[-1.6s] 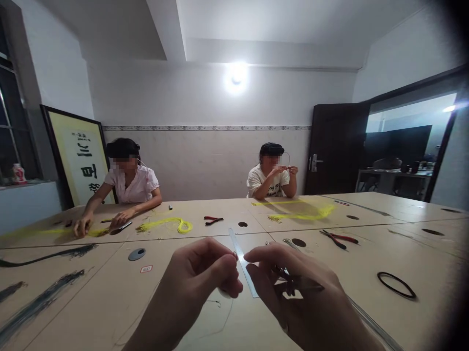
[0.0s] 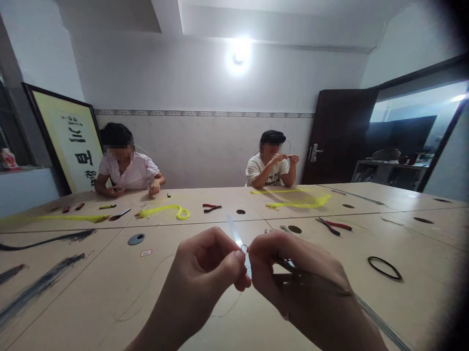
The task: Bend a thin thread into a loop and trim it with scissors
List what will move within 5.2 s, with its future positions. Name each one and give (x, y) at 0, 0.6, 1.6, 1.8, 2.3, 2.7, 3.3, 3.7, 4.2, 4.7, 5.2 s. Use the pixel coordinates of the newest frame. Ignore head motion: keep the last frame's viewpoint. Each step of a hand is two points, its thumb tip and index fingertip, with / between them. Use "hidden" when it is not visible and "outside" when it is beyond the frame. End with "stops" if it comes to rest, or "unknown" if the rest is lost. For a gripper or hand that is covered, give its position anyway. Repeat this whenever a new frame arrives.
metal scissors: (299, 279) (257, 268) (254, 268) (253, 269) (252, 269) (252, 272) (254, 274) (253, 274) (253, 273) (255, 276) (254, 278)
thin thread with a small loop: (244, 250) (224, 232) (226, 235) (225, 235) (223, 233) (225, 237) stops
left hand: (245, 255)/(240, 264) (225, 235)/(220, 246) (225, 237)/(223, 246) (223, 239)/(221, 250) (223, 239)/(221, 248) (225, 241)/(222, 251) stops
right hand: (250, 254)/(259, 267) (228, 297)/(256, 294) (228, 293)/(258, 298) (225, 294)/(255, 295) (226, 296)/(257, 299) (229, 291)/(258, 299) (227, 296)/(262, 304) (229, 298)/(265, 308) (228, 297)/(262, 307) (229, 297)/(263, 307) (226, 338)/(278, 318)

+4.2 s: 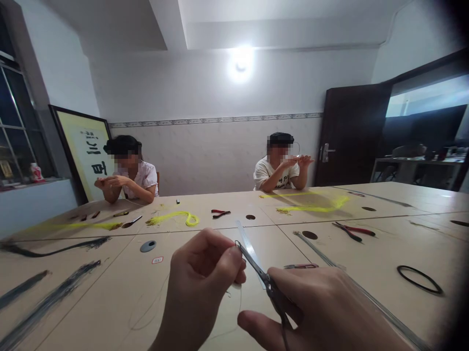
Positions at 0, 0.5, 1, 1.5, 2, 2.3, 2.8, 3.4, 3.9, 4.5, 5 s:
metal scissors: (268, 284) (270, 287) (270, 289) (275, 290) stops
right hand: (243, 309)/(280, 321) (244, 309)/(281, 321) outside/(298, 335) (249, 335)/(312, 337) (238, 333)/(306, 334) (238, 331)/(305, 336) (237, 336)/(303, 339) (255, 338)/(305, 329) (238, 342)/(306, 336) (260, 343)/(310, 336) (245, 341)/(308, 335)

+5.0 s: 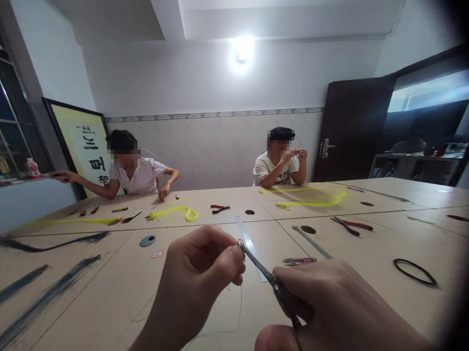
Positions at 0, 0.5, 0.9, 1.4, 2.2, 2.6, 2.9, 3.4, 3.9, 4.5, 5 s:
metal scissors: (276, 284) (281, 283) (275, 285) (275, 285) (273, 284) (274, 283) (273, 283) (273, 283) (346, 256) (334, 250) (340, 271)
thin thread with a small loop: (240, 244) (235, 241) (241, 246) (240, 245) (239, 243) (240, 242) (239, 242) (237, 242) (217, 216) (219, 222) (221, 221)
left hand: (240, 250)/(239, 260) (236, 248)/(234, 258) (238, 253)/(236, 262) (237, 250)/(236, 259) (238, 250)/(237, 260) (237, 250)/(236, 259) (238, 249)/(238, 259) (236, 247)/(235, 257) (219, 222)/(216, 231) (219, 229)/(216, 239) (222, 222)/(221, 231)
right hand: (244, 333)/(308, 327) (248, 329)/(312, 326) (258, 333)/(312, 329) (239, 328)/(305, 328) (241, 320)/(287, 321) (236, 323)/(282, 321) (236, 331)/(300, 327) (232, 322)/(298, 323) (389, 286)/(349, 325) unknown

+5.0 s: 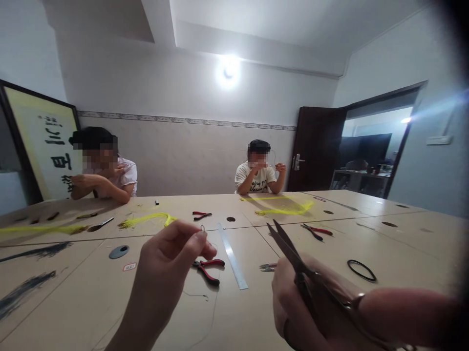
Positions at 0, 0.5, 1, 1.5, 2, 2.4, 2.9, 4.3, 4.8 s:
metal scissors: (304, 273) (304, 271) (303, 270) (339, 307) (301, 254) (278, 279) (264, 261) outside (240, 301)
thin thread with a small loop: (202, 229) (204, 230) (187, 223) (181, 225) (172, 228) (194, 253) (164, 257) (137, 255) (199, 253)
left hand: (204, 230)/(202, 239) (205, 230)/(204, 241) (190, 228)/(188, 232) (185, 230)/(183, 234) (180, 233)/(172, 241) (200, 247)/(198, 276) (163, 245)/(152, 289) (152, 246)/(130, 290) (197, 253)/(189, 285)

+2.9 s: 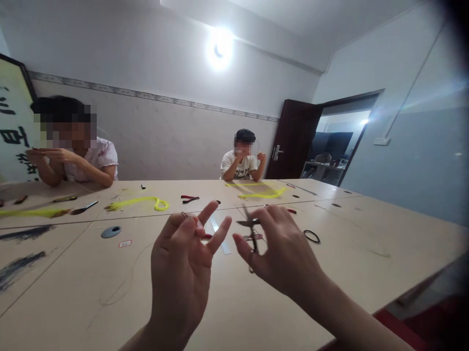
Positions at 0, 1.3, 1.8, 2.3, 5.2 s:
metal scissors: (251, 225) (247, 281) (238, 245) (241, 240) hidden
thin thread with a small loop: (192, 216) (176, 214) (210, 218) (216, 214) (221, 218)
left hand: (188, 210)/(189, 233) (183, 210)/(178, 233) (207, 218)/(206, 235) (215, 217)/(217, 229) (216, 223)/(216, 237)
right hand: (240, 233)/(248, 228) (248, 320)/(240, 320) (232, 286)/(227, 277) (222, 272)/(247, 261) unknown

